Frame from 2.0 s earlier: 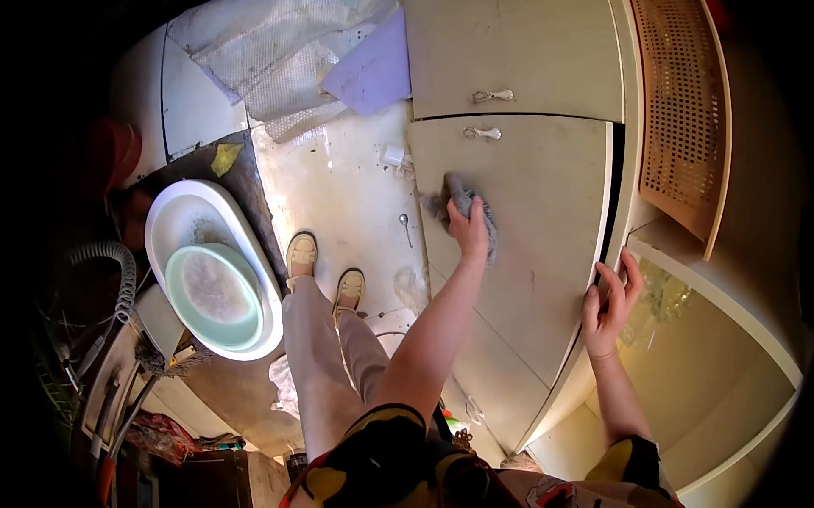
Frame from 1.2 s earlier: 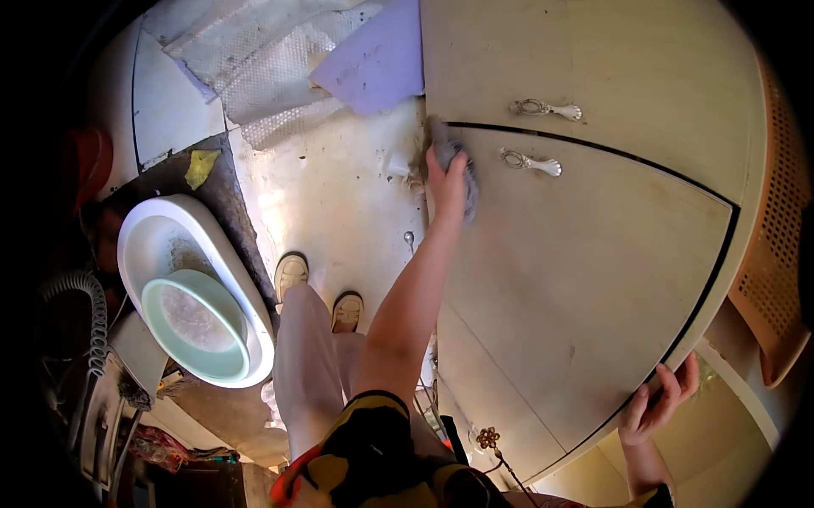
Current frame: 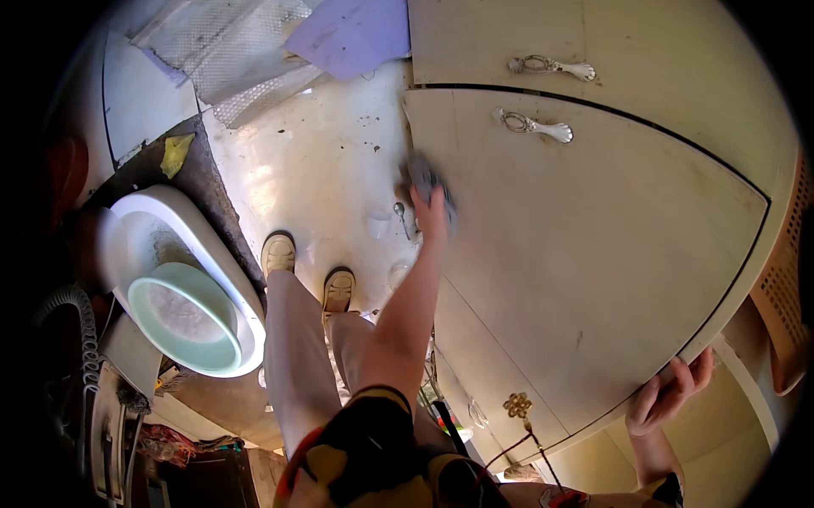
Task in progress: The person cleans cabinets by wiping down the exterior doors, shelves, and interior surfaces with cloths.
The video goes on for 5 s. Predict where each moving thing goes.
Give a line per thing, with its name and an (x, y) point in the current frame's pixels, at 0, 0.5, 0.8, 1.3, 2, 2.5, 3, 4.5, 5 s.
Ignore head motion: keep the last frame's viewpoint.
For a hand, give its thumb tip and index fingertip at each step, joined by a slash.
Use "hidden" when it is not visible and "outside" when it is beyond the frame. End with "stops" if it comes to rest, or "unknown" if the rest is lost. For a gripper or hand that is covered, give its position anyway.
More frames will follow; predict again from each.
grey cleaning cloth bunched with scourer and sponge: (429, 185) (453, 117) (468, 245) (506, 174) (525, 173) (485, 163) (484, 86) (514, 66) (687, 133)
left hand: (438, 188)/(414, 183) (481, 134)/(448, 115) (479, 231)/(457, 215) (555, 174)/(528, 141) (549, 156)/(521, 139) (498, 127)/(473, 123) (499, 95)/(483, 64) (516, 109)/(505, 63) (703, 178)/(682, 117)

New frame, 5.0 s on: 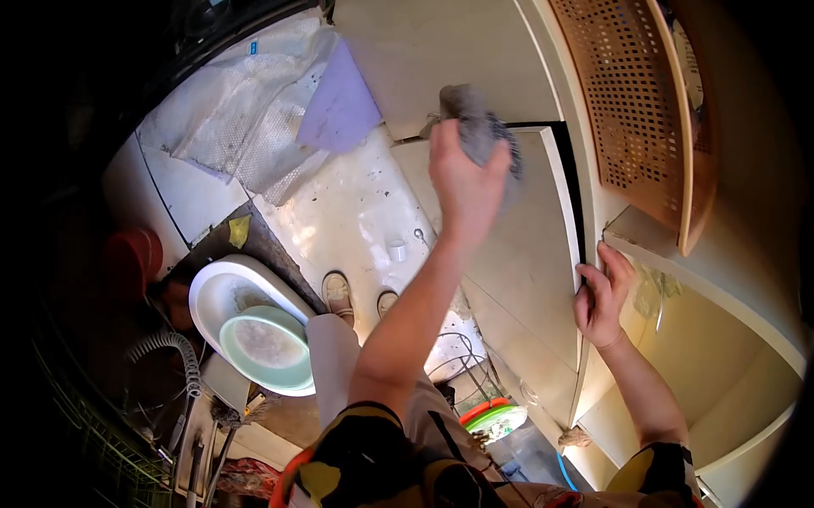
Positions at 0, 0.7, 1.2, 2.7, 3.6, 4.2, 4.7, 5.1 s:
grey cleaning cloth bunched with scourer and sponge: (477, 131) (516, 259) (499, 247) (545, 338) (480, 259) (458, 249) (473, 283) (431, 221)
left hand: (503, 145)/(472, 124) (544, 281)/(519, 262) (523, 264)/(504, 254) (565, 347)/(556, 332) (501, 272)/(480, 258) (473, 250)/(457, 246) (483, 281)/(472, 276) (427, 209)/(423, 206)
right hand: (591, 286)/(585, 268) (588, 289)/(584, 272) (585, 289)/(584, 275) (592, 288)/(592, 269) (579, 291)/(578, 267) (575, 290)/(581, 263) (578, 289)/(585, 257) (584, 288)/(595, 254)

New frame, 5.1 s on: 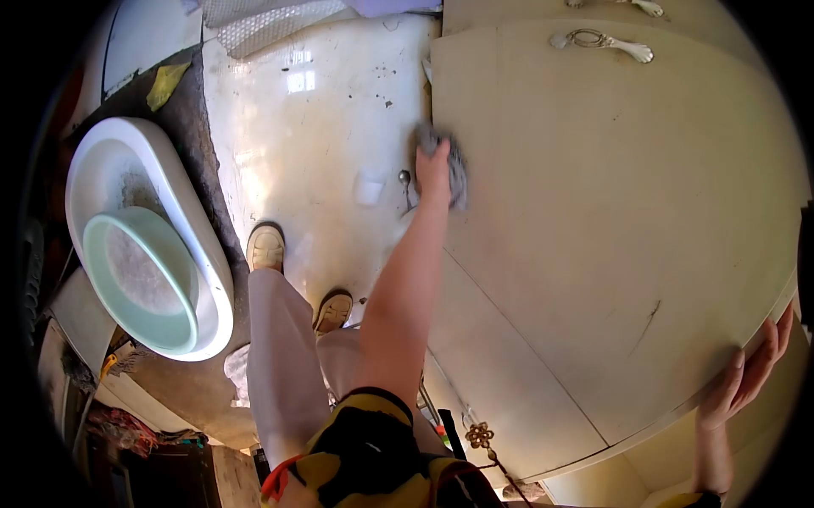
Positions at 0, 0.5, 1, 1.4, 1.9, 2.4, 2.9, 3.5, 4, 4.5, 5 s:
grey cleaning cloth bunched with scourer and sponge: (440, 163) (447, 224) (433, 54) (429, 148) (428, 44) (433, 30) (474, 17) (552, 113) (644, 155) (622, 98) (620, 98)
left hand: (445, 141)/(435, 138) (458, 212)/(443, 204) (450, 51)/(439, 49) (435, 127)/(426, 123) (440, 34)/(424, 31) (454, 29)/(435, 18) (491, 10)/outside (580, 135)/(550, 95) (669, 209)/(653, 139) (662, 148)/(634, 104) (652, 142)/(620, 74)
right hand: (749, 353)/(771, 308) (744, 355)/(770, 312) (745, 354)/(769, 311) (743, 358)/(769, 312) (738, 362)/(767, 318) (737, 368)/(767, 325) (740, 360)/(766, 317) (746, 357)/(771, 316) stops

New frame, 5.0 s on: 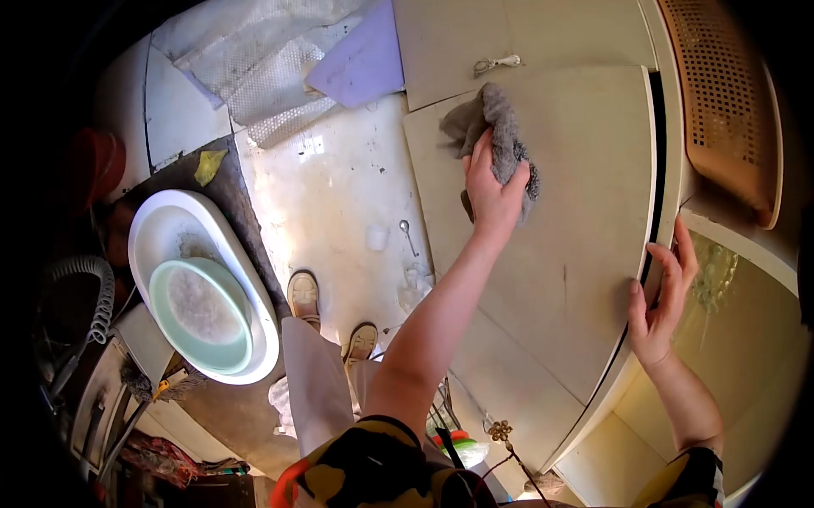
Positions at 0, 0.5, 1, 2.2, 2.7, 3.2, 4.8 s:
grey cleaning cloth bunched with scourer and sponge: (493, 142) (475, 240) (440, 251) (427, 256) (498, 317) (456, 313) (455, 313)
left hand: (522, 162)/(493, 126) (502, 249)/(475, 230) (450, 244)/(438, 239) (441, 255)/(427, 253) (524, 339)/(497, 321) (462, 308)/(446, 308) (462, 306)/(444, 307)

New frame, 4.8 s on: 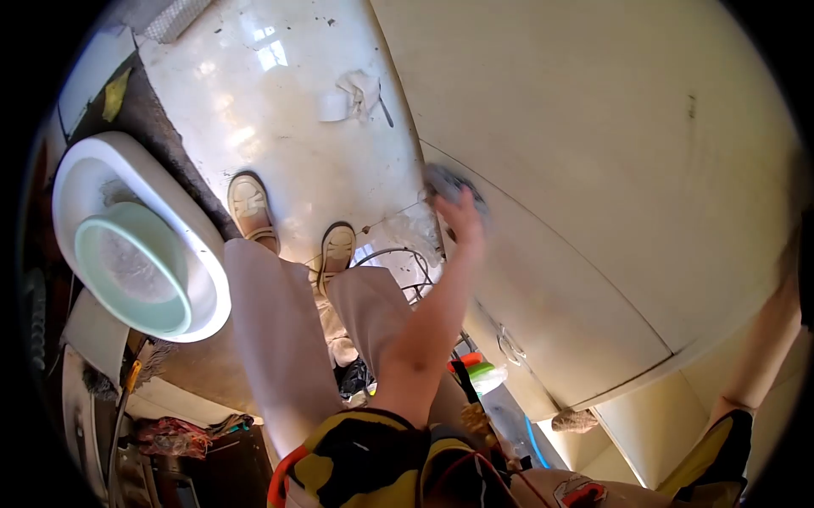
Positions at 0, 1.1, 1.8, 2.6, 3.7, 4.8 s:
grey cleaning cloth bunched with scourer and sponge: (455, 197) (588, 237) (691, 358) outside outside outside
left hand: (464, 186)/(439, 190) (625, 276)/(558, 238) (709, 370)/(709, 295) outside/(654, 469) outside/(660, 497) outside/(537, 506)

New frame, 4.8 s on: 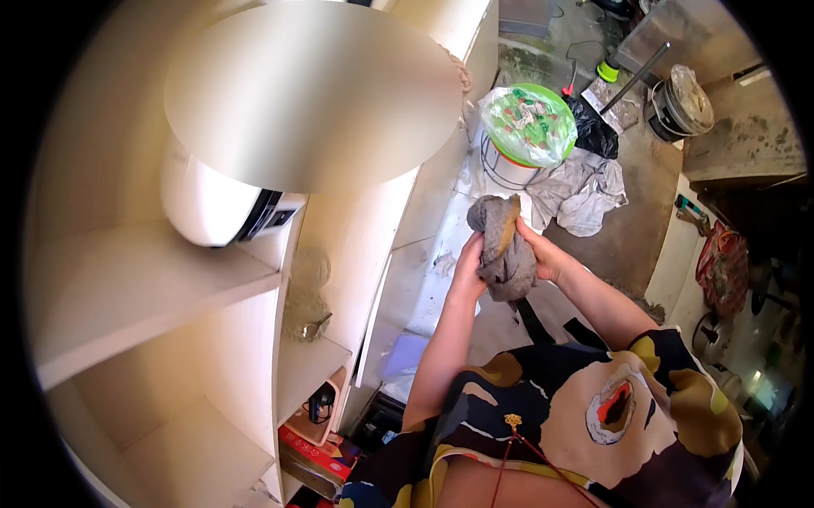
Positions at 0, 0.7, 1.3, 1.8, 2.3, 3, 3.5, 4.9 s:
grey cleaning cloth bunched with scourer and sponge: (502, 246) (480, 223) (451, 194) (432, 174) (448, 126) (460, 110) (459, 115) (464, 109)
left hand: (478, 232)/(492, 222) (488, 240)/(481, 222) (413, 170)/(409, 152) stops
right hand: (517, 217)/(492, 229) (494, 227)/(494, 213) (452, 194)/(461, 185) (422, 184)/(437, 168) (446, 123)/(451, 115) (457, 101)/(464, 95) (457, 114)/(463, 109) (457, 106)/(468, 102)

